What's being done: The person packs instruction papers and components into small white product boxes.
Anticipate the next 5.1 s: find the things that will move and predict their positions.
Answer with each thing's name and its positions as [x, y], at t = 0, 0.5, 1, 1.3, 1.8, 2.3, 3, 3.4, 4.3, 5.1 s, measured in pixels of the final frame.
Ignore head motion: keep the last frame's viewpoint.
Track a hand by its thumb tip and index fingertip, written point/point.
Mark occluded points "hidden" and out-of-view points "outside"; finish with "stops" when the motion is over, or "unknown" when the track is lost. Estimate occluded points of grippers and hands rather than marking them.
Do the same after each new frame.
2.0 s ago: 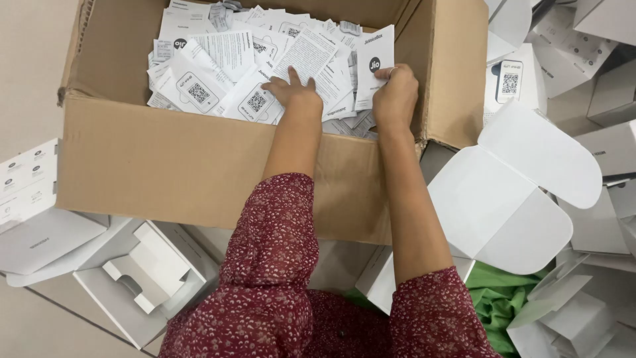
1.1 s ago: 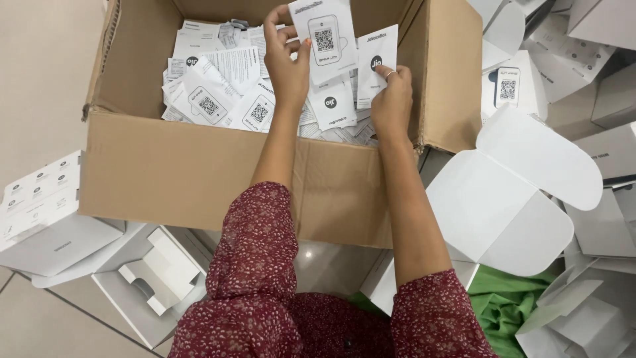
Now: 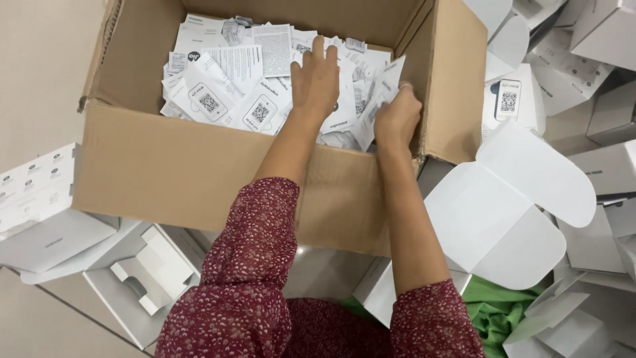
bunch of instruction leaflets: [381, 101] [376, 101] [376, 102] [403, 44] [484, 299] [429, 302] [419, 302] [420, 312] [421, 290] [414, 289]
left hand: [340, 67]/[334, 51] [358, 70]/[367, 54] [349, 54]/[348, 45] [363, 38]/[360, 31] [438, 271]/[437, 265] [404, 295]/[392, 282] [404, 274]/[403, 269] [409, 297]/[404, 288] [403, 296]/[404, 273] [398, 290]/[398, 266]
right hand: [391, 103]/[401, 84] [387, 107]/[395, 90] [384, 109]/[399, 80] [407, 75]/[423, 47] [507, 291]/[511, 274] [437, 314]/[444, 292] [435, 317]/[450, 296] [421, 319]/[422, 304] [415, 309]/[417, 302] [414, 308]/[418, 291]

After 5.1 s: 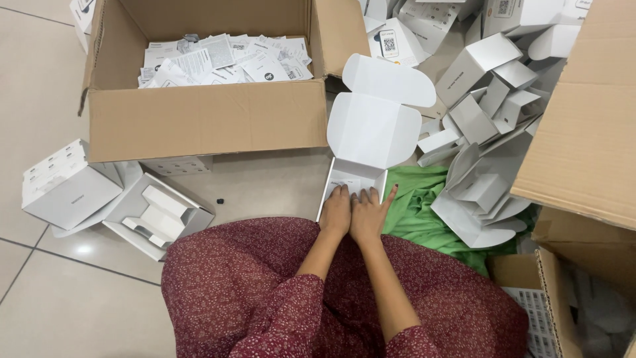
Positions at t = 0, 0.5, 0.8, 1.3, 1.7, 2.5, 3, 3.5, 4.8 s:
bunch of instruction leaflets: [352, 189] [355, 189] [354, 187] [354, 186] [353, 184] [354, 193] [340, 200] stops
left hand: [346, 199]/[343, 185] [348, 204]/[345, 185] [346, 196]/[347, 181] [348, 199]/[342, 178] [350, 200]/[347, 185] [346, 203]/[352, 186] [393, 196]/[391, 184] [416, 196]/[409, 189] [164, 208]/[174, 199]
right hand: [356, 202]/[358, 193] [355, 206]/[356, 196] [356, 205]/[355, 193] [354, 205]/[354, 203] [355, 196]/[353, 194] [366, 190]/[362, 181] [425, 202]/[430, 187] [432, 205]/[441, 193] [183, 208]/[177, 195]

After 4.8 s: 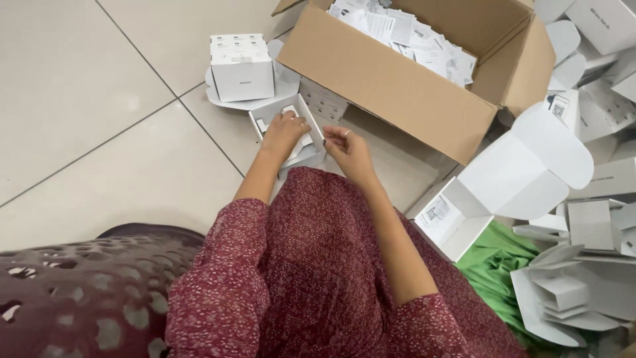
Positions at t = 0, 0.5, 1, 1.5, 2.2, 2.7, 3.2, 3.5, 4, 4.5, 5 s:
stepped white cardboard insert: [286, 134] [297, 134] [437, 170] [462, 222] [457, 219] [453, 223] [459, 216] [462, 214] [474, 221] [456, 229] [456, 229]
left hand: [297, 132]/[307, 130] [303, 118]/[314, 110] [458, 162]/[479, 141] [457, 216]/[460, 189] [446, 235]/[466, 211] [434, 231]/[453, 210] [449, 212]/[457, 208] [450, 222]/[460, 208] [481, 231]/[495, 217] outside outside
right hand: [328, 142]/[328, 129] [349, 143]/[354, 123] [484, 182]/[475, 165] [490, 239]/[488, 232] [463, 235]/[501, 224] [451, 239]/[482, 224] [461, 243]/[478, 224] [465, 234]/[481, 220] [490, 235]/[502, 223] outside outside

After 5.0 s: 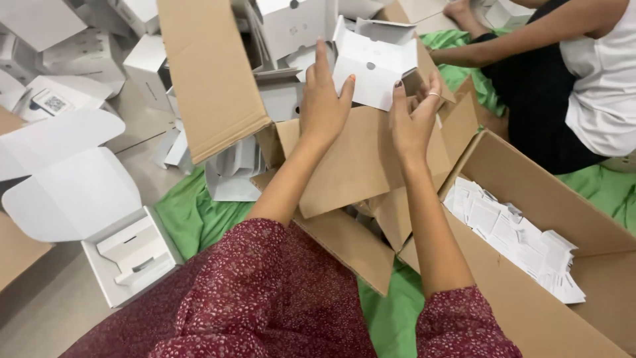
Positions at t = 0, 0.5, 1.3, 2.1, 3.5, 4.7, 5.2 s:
white cardboard insert with finger holes: [374, 65] [381, 40] [52, 242] [92, 222] [77, 245] [77, 239] [81, 247]
left hand: [350, 79]/[316, 39] [346, 57]/[319, 9] [12, 247]/[8, 226] [80, 222]/[56, 206] [75, 227]/[51, 212] [84, 242]/[53, 223] [82, 249]/[62, 222]
right hand: [395, 87]/[431, 70] [400, 63]/[393, 49] [119, 215]/[131, 202] [136, 208]/[158, 192] [136, 228]/[135, 208] [138, 227]/[129, 204] [147, 227]/[135, 207]

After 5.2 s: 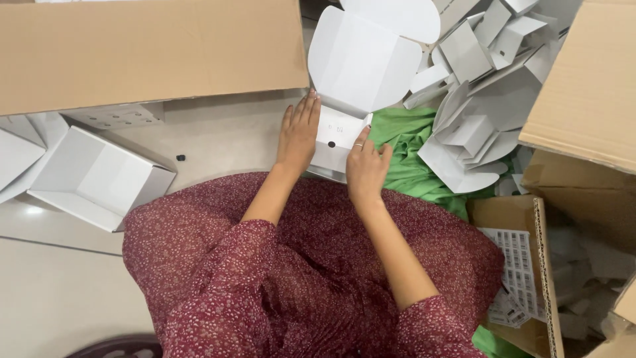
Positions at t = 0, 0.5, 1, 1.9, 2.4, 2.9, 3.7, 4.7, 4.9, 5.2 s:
white product box with hinged lid: [338, 127] [338, 127] [338, 127] [335, 127] [328, 129] [336, 135] [348, 138] [343, 128] stops
left hand: [305, 127]/[314, 95] [331, 152]/[313, 102] [305, 137]/[313, 106] [316, 122]/[304, 112] [308, 91]/[300, 87] [321, 75]/[286, 39] [320, 128]/[316, 127] [311, 142]/[304, 110] [296, 158]/[287, 111] [298, 108]/[298, 98]
right hand: [362, 150]/[370, 127] [342, 167]/[370, 140] [344, 155]/[385, 132] [346, 143]/[391, 105] [401, 86]/[419, 56] [414, 111]/[434, 85] [382, 146]/[384, 149] [358, 157]/[360, 142] [363, 163]/[368, 148] [447, 120]/[444, 104]

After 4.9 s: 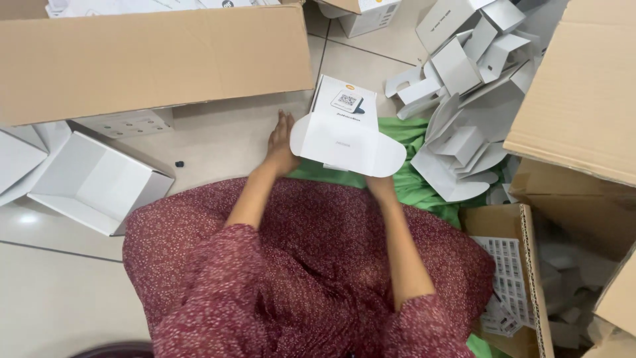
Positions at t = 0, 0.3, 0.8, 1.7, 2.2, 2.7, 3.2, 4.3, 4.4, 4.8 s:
white product box with hinged lid: [343, 126] [344, 128] [344, 129] [289, 111] outside hidden hidden hidden hidden hidden
left hand: [298, 156]/[290, 110] [302, 106]/[302, 97] [334, 137]/[314, 110] [248, 118]/[224, 89] outside outside [83, 79]/[118, 63] [353, 80]/[359, 71] [351, 75]/[355, 66] [346, 63]/[339, 62]
right hand: [362, 162]/[367, 148] [444, 118]/[441, 104] [345, 143]/[361, 118] [327, 119]/[343, 75] outside outside [186, 58]/[178, 45] [438, 111]/[428, 92] [431, 101]/[422, 84] [408, 58]/[412, 44]

